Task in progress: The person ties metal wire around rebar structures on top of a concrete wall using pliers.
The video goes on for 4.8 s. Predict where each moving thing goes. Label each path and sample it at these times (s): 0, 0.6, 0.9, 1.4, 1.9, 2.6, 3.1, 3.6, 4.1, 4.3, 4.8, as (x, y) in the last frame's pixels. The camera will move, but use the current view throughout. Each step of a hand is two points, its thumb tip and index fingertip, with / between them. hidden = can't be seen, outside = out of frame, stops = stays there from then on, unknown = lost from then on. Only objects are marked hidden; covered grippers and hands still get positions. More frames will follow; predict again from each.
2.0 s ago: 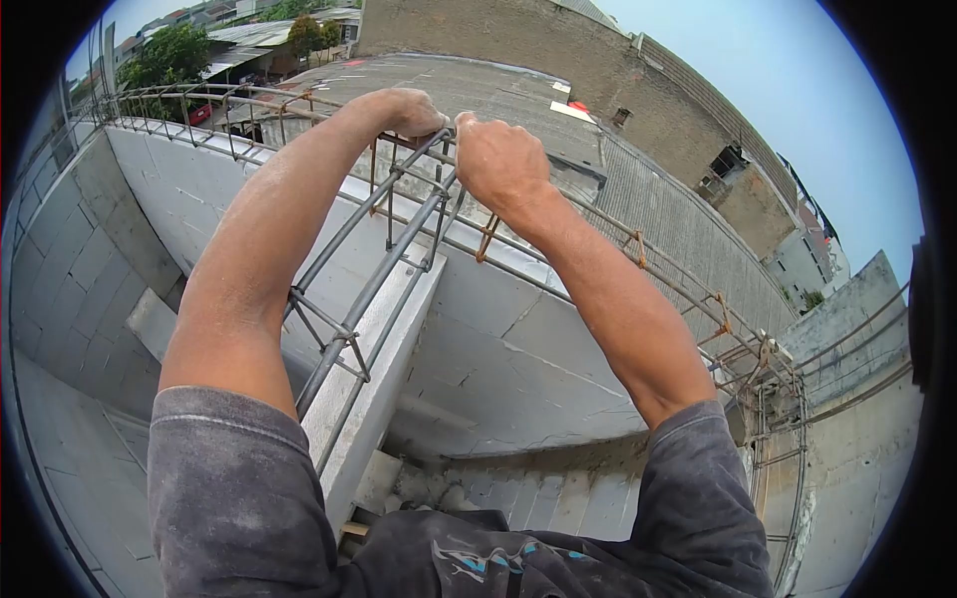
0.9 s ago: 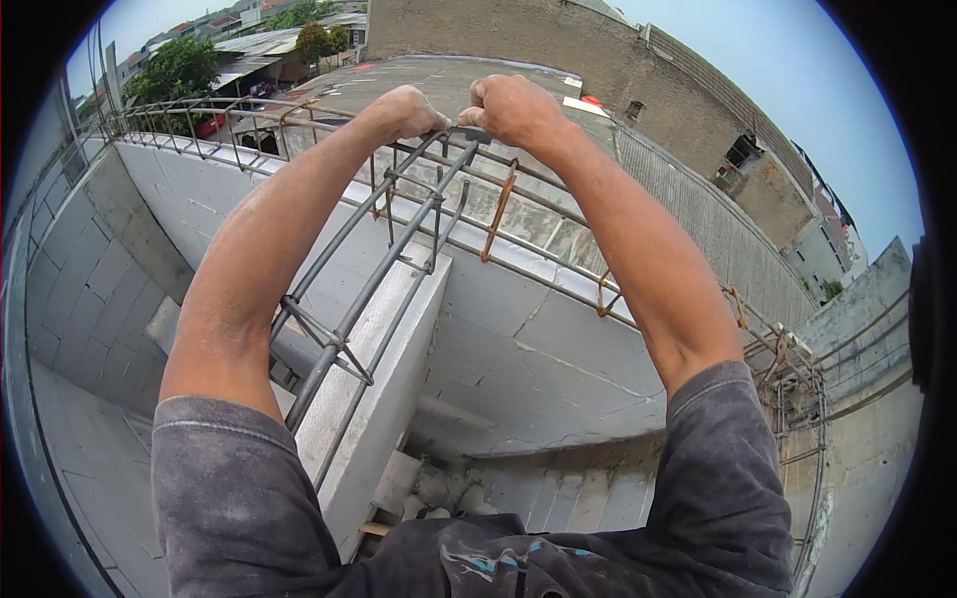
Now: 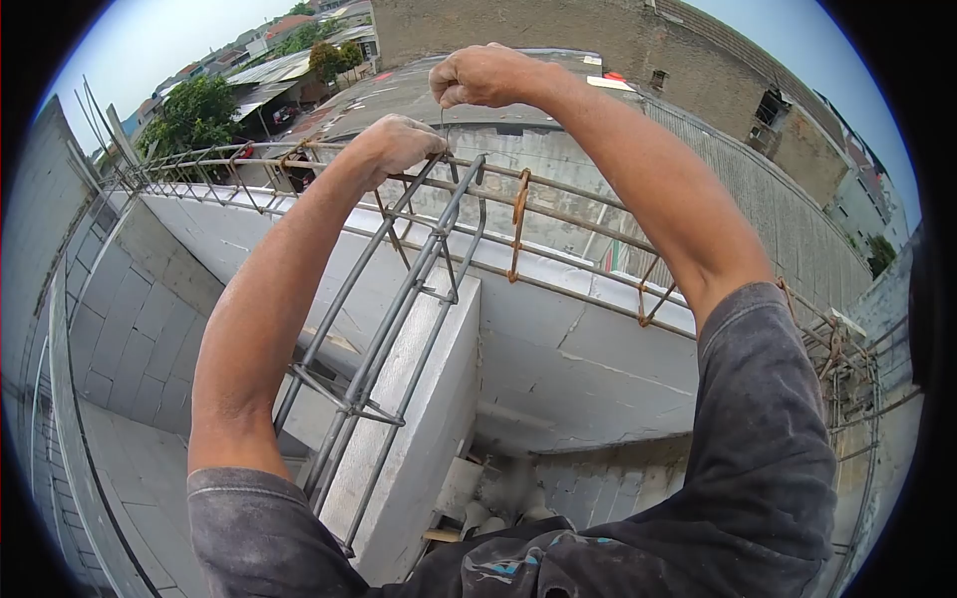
metal pincer pliers with blue grips: (830, 356) (830, 356) (830, 356) (830, 356) (830, 356) (830, 356) (825, 341) (908, 276) (649, 119) (576, 117) (539, 97)
thin metal tie wire: (443, 118) (446, 125) (441, 117) (447, 113) (457, 138) (448, 129) (441, 121) stops
left hand: (446, 145)/(442, 152) (452, 147)/(445, 153) (450, 145)/(436, 147) (445, 148)/(434, 143) (438, 132)/(431, 134) (457, 127)/(422, 128) (452, 124)/(432, 134) (417, 165)/(396, 153) (418, 162)/(389, 153) (416, 162)/(384, 156) (416, 163)/(378, 156)
right hand: (446, 102)/(447, 97) (445, 117)/(450, 113) (443, 107)/(448, 102) (441, 105)/(446, 98) (480, 149)/(492, 138) (827, 335)/(818, 322) (818, 370)/(812, 369) unknown

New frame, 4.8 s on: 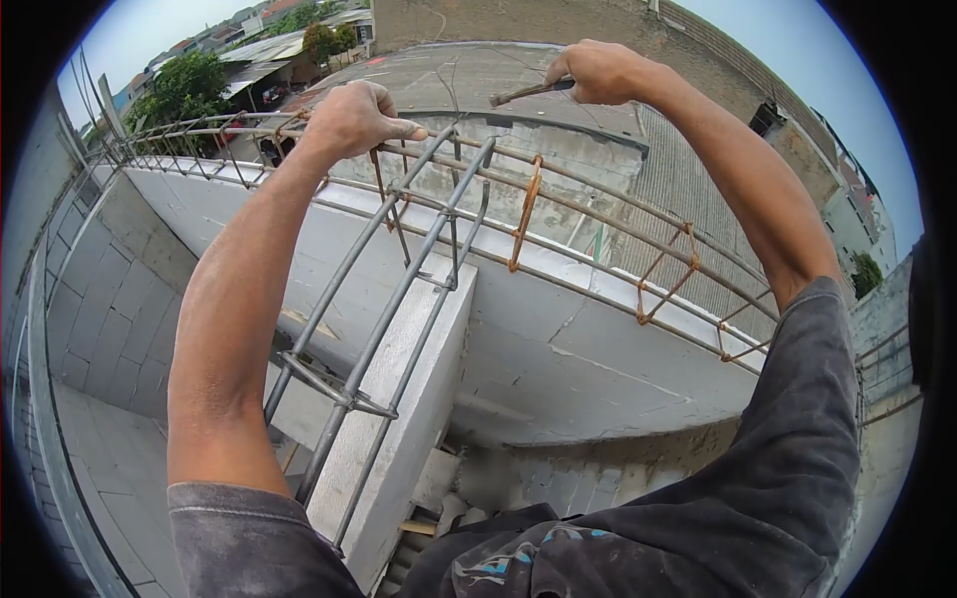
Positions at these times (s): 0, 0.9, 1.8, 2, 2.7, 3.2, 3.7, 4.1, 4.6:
metal pincer pliers with blue grips: (550, 87) (681, 57) (534, 86) (511, 85) (507, 74) (527, 88) (508, 73) (515, 75) (522, 78)
thin metal tie wire: (452, 93) (452, 93) (452, 93) (452, 93) (447, 116) (432, 119) (438, 121) (441, 125) (425, 124)
left hand: (421, 141)/(381, 131) (440, 147)/(442, 132) (447, 148)/(444, 139) stops
right hand: (579, 90)/(556, 79) (667, 60)/(670, 55) (550, 82)/(522, 86) (528, 73)/(502, 86) (524, 62)/(533, 40) (565, 96)/(567, 77) (518, 38)/(509, 33) (533, 72)/(542, 52) (571, 91)/(588, 70)

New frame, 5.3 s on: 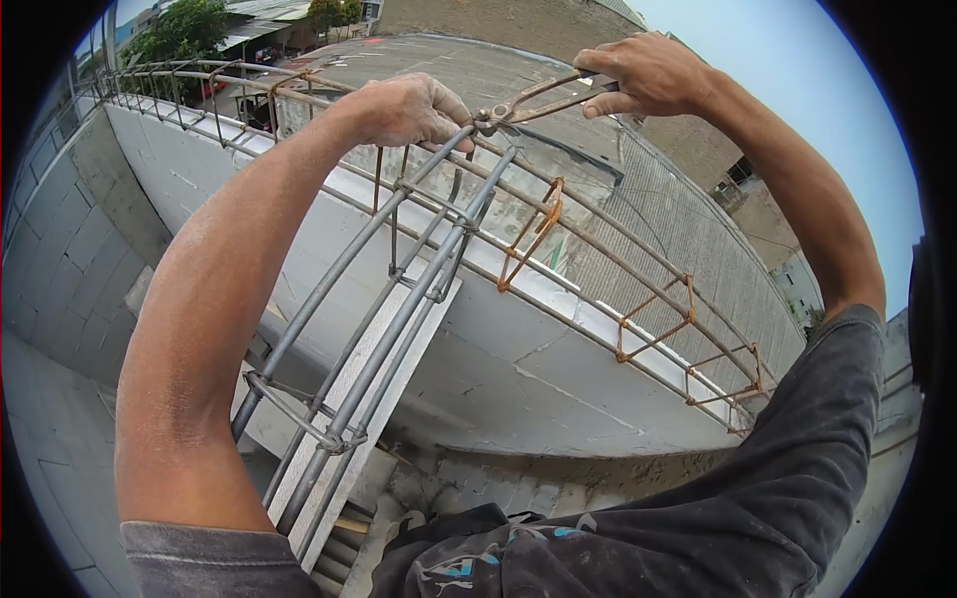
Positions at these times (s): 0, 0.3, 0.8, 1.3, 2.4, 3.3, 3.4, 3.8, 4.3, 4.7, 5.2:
metal pincer pliers with blue grips: (556, 96) (558, 108) (562, 101) (556, 93) (560, 109) (578, 135) (575, 135) (563, 88) (576, 95) (584, 111) (580, 132)
thin metal tie wire: (477, 121) (478, 122) (479, 121) (477, 120) (479, 120) (484, 122) (480, 122) (477, 122) (497, 120) (512, 119) (519, 114)
left hand: (467, 148)/(461, 132) (468, 148)/(463, 133) (467, 148)/(465, 135) (468, 146)/(462, 130) (467, 148)/(464, 133) (470, 147)/(465, 132) (467, 147)/(460, 131) (466, 152)/(465, 132) (520, 119)/(532, 79) (514, 137)/(513, 108) (502, 126)/(500, 119)
right hand: (585, 116)/(594, 72) (586, 118)/(594, 89) (607, 123)/(633, 106) (590, 103)/(581, 51) (612, 140)/(636, 120) (607, 154)/(641, 172) (610, 179)/(635, 167) (603, 69)/(621, 47) (610, 98)/(627, 82) (618, 116)/(640, 115) (630, 164)/(634, 169)

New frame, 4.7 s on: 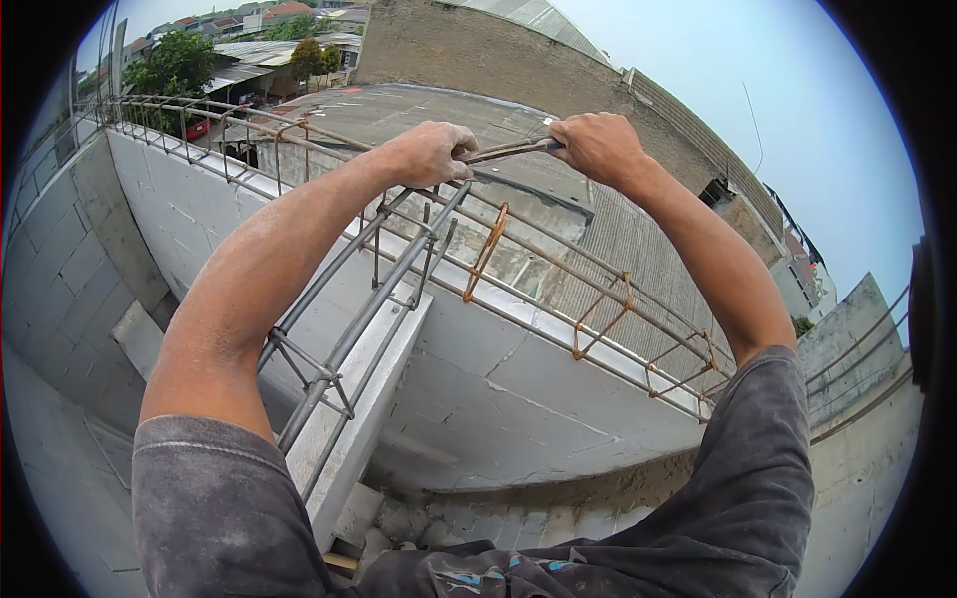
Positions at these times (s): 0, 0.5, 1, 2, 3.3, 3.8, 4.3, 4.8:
metal pincer pliers with blue grips: (523, 148) (521, 165) (527, 150) (676, 176) (564, 544) (568, 551) (802, 392) (796, 356)
thin metal tie wire: (465, 158) (470, 153) (476, 148) (457, 141) (481, 168) (451, 60) (582, 23) (681, 51)
left hand: (468, 173)/(468, 151) (458, 165)/(457, 160) (466, 156)/(459, 153) (457, 140)/(448, 149) (480, 170)/(464, 172) (438, 56)/(436, 66) (517, 20)/(514, 26) outside
right hand: (550, 148)/(570, 146) (563, 186)/(568, 190) (586, 161)/(569, 153) (720, 209)/(710, 187) (563, 525)/(555, 513) (583, 523)/(570, 514) (830, 375)/(828, 365) (810, 340)/(819, 334)

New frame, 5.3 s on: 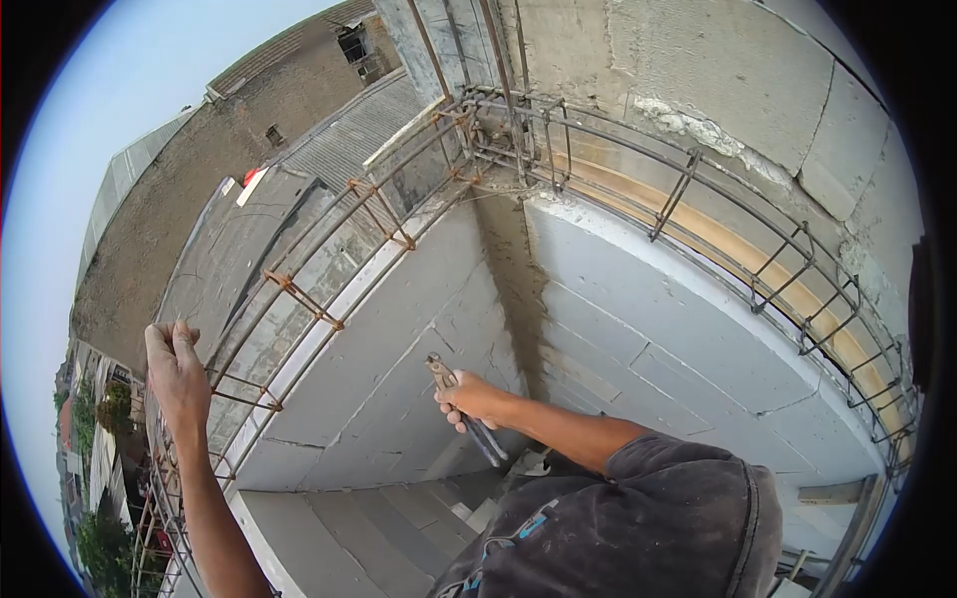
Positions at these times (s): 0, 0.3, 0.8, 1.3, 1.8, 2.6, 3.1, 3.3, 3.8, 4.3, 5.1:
metal pincer pliers with blue grips: (464, 408) (492, 251) (639, 209) (528, 152) (532, 177) (444, 174) (568, 245) (481, 189) (505, 175) (538, 156) (446, 175)
thin metal tie wire: (182, 292) (257, 250) hidden hidden hidden hidden hidden hidden hidden hidden hidden
left hand: (177, 322)/(180, 336) (260, 266)/(254, 276) (259, 259)/(251, 267) (258, 260)/(252, 268) (259, 263)/(250, 271) (259, 261)/(252, 270) stops
right hand: (437, 392)/(439, 389) (482, 265)/(479, 262) (585, 188)/(571, 172) (465, 188)/(474, 193) (506, 208)/(507, 222) (491, 179)/(486, 201) (525, 225)/(507, 238) (463, 214)/(467, 242) (479, 205)/(481, 240) (499, 180)/(498, 212) (429, 209)/(449, 230)

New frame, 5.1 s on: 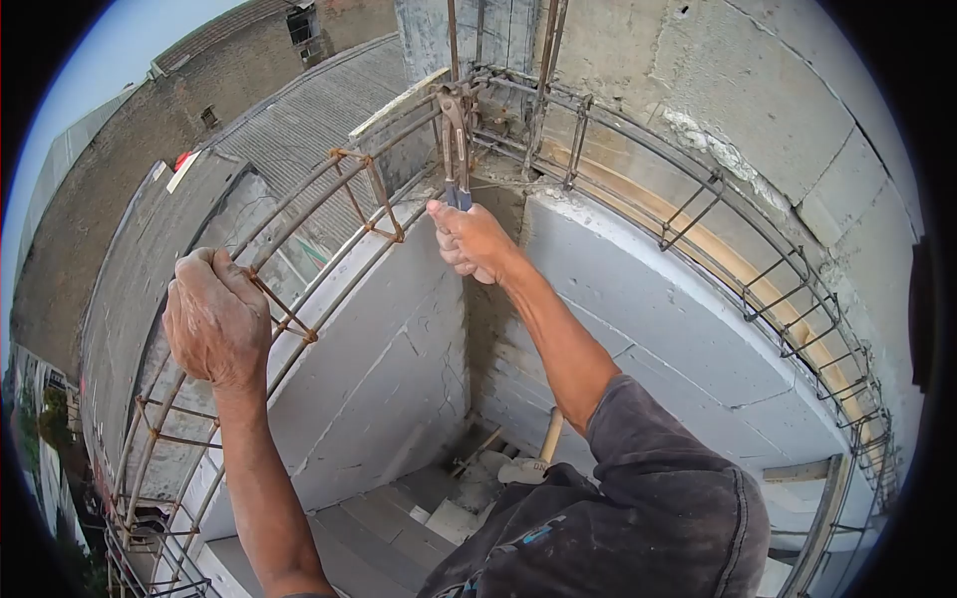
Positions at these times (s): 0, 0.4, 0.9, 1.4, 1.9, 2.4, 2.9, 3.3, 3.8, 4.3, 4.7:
metal pincer pliers with blue grips: (456, 157) (609, 225) (512, 229) (460, 228) (646, 273) (729, 193) (481, 54) (457, 132) (467, 156) (501, 166) (501, 166)
thin metal tie wire: hidden hidden hidden hidden (178, 242) (38, 295) hidden hidden hidden outside (377, 592)
left hand: (223, 252)/(215, 263) (223, 253)/(213, 262) (224, 249)/(216, 258) (218, 247)/(207, 260) (162, 264)/(169, 273) unknown
right hand: (430, 196)/(452, 222) (551, 223)/(537, 259) (469, 238)/(472, 269) (446, 261)/(461, 289) (646, 263)/(622, 262) (740, 176)/(710, 145) (447, 32)/(451, 64) (392, 84)/(437, 110) (405, 106)/(440, 82) outside (372, 557)/(379, 543)

